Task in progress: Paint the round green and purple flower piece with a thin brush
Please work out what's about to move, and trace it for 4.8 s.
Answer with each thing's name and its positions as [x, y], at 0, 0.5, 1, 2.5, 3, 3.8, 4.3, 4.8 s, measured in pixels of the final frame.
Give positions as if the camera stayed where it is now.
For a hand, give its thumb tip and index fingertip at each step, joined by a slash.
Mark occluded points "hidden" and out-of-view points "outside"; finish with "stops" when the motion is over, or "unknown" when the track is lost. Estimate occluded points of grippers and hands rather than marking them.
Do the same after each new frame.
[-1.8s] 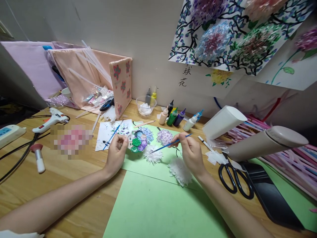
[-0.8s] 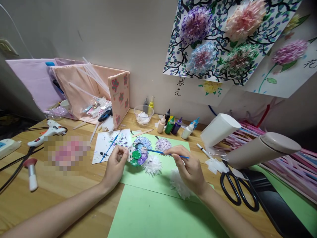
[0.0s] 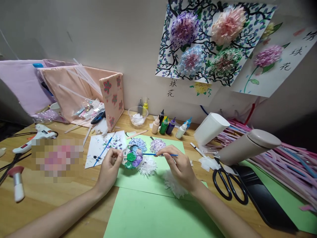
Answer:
thin blue paintbrush: [158, 155] [161, 154] [161, 150] [163, 151] [165, 152] [159, 159] stops
right hand: [165, 154]/[157, 156] [167, 153]/[158, 156] [169, 146]/[159, 150] [170, 144]/[162, 150] [171, 145]/[164, 152] [164, 159]/[157, 160] [167, 158]/[158, 158] [168, 157]/[157, 159]

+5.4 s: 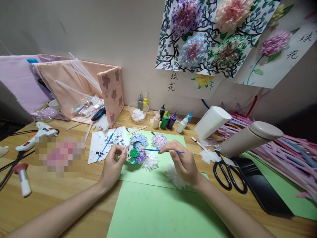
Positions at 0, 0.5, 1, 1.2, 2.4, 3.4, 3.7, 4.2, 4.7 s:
round green and purple flower-shaped palette: [136, 153] [136, 153] [136, 152] [136, 153] [136, 152] [133, 149] [133, 148] [129, 147] [134, 149]
thin blue paintbrush: [163, 151] [163, 151] [162, 149] [161, 150] [167, 147] [177, 145] [186, 154] [178, 168] [174, 171]
left hand: [127, 150]/[124, 154] [126, 150]/[123, 154] [126, 149]/[124, 153] [126, 149]/[124, 153] [126, 149]/[123, 152] [123, 145]/[121, 150] [124, 144]/[121, 149] [119, 146]/[116, 150] [123, 147]/[121, 151]
right hand: [171, 150]/[160, 154] [170, 149]/[160, 153] [170, 149]/[160, 154] [169, 148]/[160, 152] [176, 143]/[165, 150] [187, 141]/[174, 144] [192, 155]/[187, 155] [184, 173]/[176, 171] [181, 176]/[173, 173]

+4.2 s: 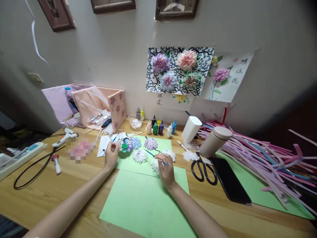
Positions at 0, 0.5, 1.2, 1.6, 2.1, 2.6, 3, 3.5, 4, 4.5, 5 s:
round green and purple flower-shaped palette: [126, 145] [130, 146] [130, 148] stops
thin blue paintbrush: [156, 157] [154, 160] [156, 157] [155, 145] [144, 142] stops
right hand: [159, 161]/[155, 160] [158, 163]/[153, 161] [161, 159]/[156, 158] [158, 144]/[152, 147] [146, 141]/[143, 145] [143, 142]/[140, 146] [144, 141]/[141, 145] stops

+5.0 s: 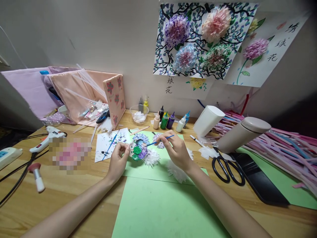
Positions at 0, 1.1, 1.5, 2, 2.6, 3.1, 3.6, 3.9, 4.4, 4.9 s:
right hand: [162, 138]/[157, 144] [163, 137]/[157, 144] [161, 139]/[156, 146] [166, 134]/[162, 144] [168, 133]/[161, 138] [162, 139]/[157, 144] [163, 140]/[158, 144] [161, 140]/[157, 145] [165, 138]/[160, 144] [162, 141]/[157, 145]

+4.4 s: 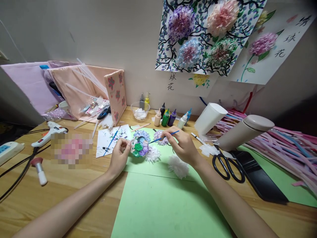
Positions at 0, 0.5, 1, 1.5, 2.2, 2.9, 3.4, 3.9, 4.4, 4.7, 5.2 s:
thin blue paintbrush: [163, 138] [160, 139] [161, 139] [160, 140] [170, 139] [171, 137] [171, 135] [162, 140] stops
right hand: [167, 134]/[162, 140] [163, 137]/[159, 141] [163, 137]/[159, 141] [163, 138]/[157, 140] [171, 131]/[169, 141] [171, 131]/[169, 141] [176, 130]/[170, 136] [165, 138]/[160, 142] stops

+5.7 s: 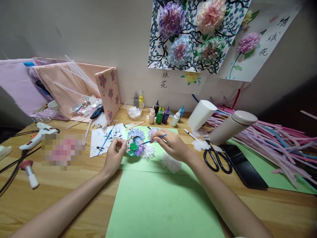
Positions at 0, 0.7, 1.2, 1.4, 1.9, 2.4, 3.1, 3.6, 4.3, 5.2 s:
thin blue paintbrush: [153, 140] [154, 138] [155, 139] [156, 138] [153, 140] [155, 138] [154, 141] [154, 141] [153, 143] [168, 161]
right hand: [156, 138]/[152, 142] [157, 136]/[152, 141] [157, 137]/[153, 141] [157, 136]/[154, 140] [156, 136]/[153, 142] [157, 136]/[152, 140] [155, 138]/[152, 143] [156, 141]/[153, 144] [153, 143]/[150, 146] [172, 163]/[166, 162]

